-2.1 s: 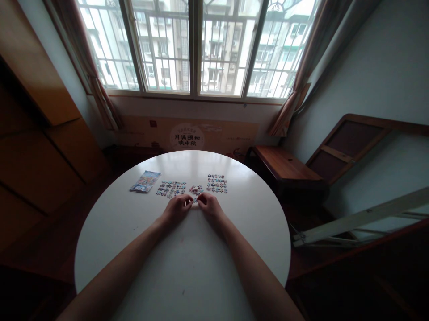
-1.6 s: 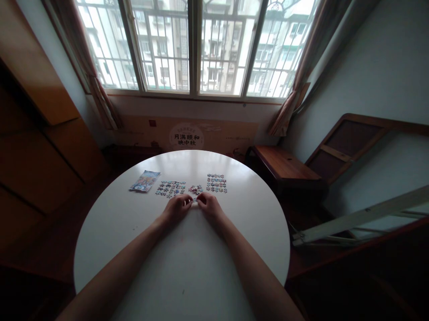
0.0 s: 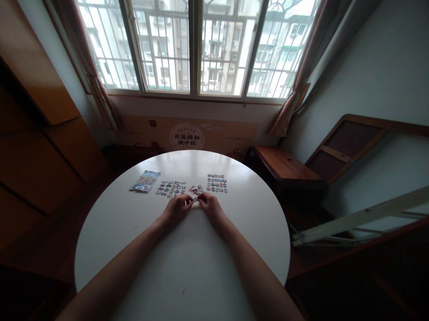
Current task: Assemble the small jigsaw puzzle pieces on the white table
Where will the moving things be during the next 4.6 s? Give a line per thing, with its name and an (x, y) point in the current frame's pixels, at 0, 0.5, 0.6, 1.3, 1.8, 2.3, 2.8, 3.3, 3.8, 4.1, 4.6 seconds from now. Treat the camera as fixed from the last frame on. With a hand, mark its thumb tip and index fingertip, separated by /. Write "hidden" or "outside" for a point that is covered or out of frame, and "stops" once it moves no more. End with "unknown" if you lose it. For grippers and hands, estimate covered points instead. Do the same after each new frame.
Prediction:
small jigsaw puzzle piece: (195, 200) (194, 200) (194, 199) (180, 198) (182, 199) (182, 199) (182, 199) hidden hidden hidden hidden
left hand: (192, 203)/(193, 204) (192, 203)/(193, 203) (192, 202)/(193, 202) (178, 199)/(179, 200) (181, 198)/(181, 198) (181, 199)/(184, 198) (181, 199)/(183, 198) (183, 198)/(184, 199) (193, 205)/(196, 206) stops

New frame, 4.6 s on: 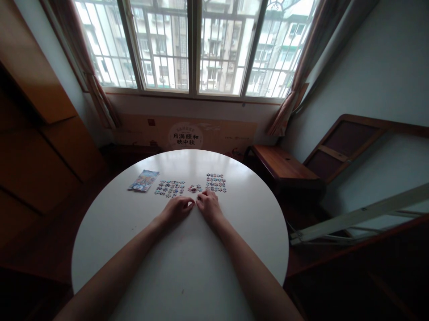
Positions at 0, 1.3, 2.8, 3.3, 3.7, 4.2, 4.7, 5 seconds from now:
small jigsaw puzzle piece: (199, 194) (202, 197) (194, 198) (193, 199) stops
left hand: (192, 205)/(195, 205) (192, 205)/(195, 205) (190, 202)/(193, 196) (191, 203)/(193, 198) stops

